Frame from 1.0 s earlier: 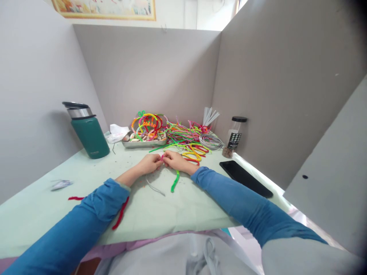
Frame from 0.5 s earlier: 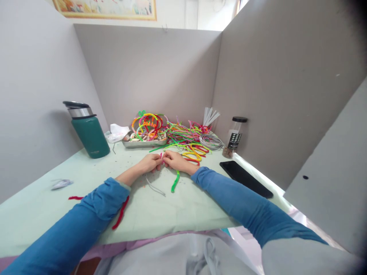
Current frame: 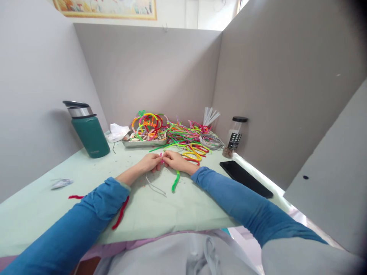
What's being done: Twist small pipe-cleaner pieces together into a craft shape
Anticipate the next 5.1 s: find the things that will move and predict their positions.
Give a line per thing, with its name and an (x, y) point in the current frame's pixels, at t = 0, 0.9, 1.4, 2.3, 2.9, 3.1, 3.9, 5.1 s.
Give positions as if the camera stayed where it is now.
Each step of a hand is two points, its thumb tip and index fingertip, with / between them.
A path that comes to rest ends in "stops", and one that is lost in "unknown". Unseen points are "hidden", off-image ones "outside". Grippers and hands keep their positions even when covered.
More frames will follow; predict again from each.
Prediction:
left hand: (165, 158)/(161, 165) (164, 158)/(160, 165) (164, 158)/(159, 165) (165, 155)/(161, 159) (165, 157)/(161, 157) (164, 157)/(161, 157) (162, 159)/(162, 159) (160, 162)/(164, 160)

